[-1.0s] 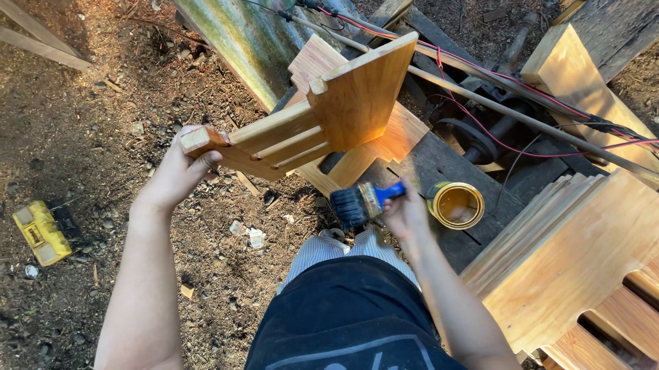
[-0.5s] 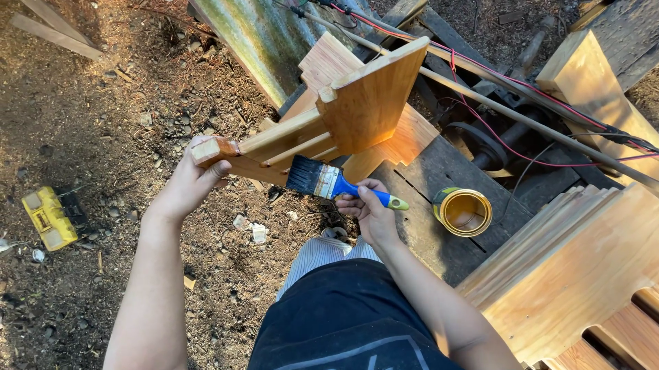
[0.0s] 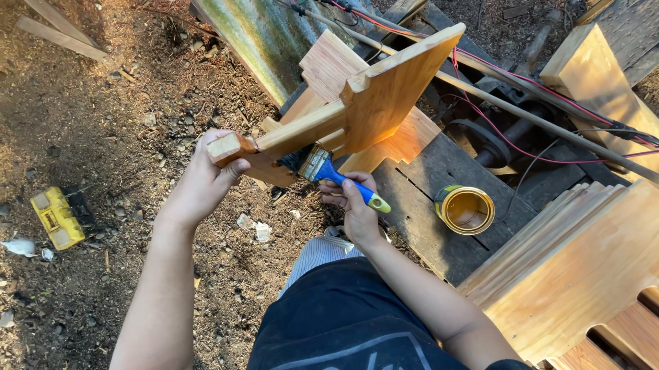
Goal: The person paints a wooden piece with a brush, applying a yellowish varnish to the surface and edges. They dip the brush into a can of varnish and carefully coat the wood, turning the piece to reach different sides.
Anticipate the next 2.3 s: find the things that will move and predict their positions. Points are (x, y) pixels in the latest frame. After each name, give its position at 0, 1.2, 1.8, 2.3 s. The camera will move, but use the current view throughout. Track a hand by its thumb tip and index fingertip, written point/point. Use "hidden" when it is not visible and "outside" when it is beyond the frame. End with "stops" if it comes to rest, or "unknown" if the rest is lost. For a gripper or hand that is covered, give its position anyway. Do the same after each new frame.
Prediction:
right hand: (349, 183)/(346, 177) (340, 170)/(336, 167) (344, 171)/(339, 171) (337, 178)/(334, 174)

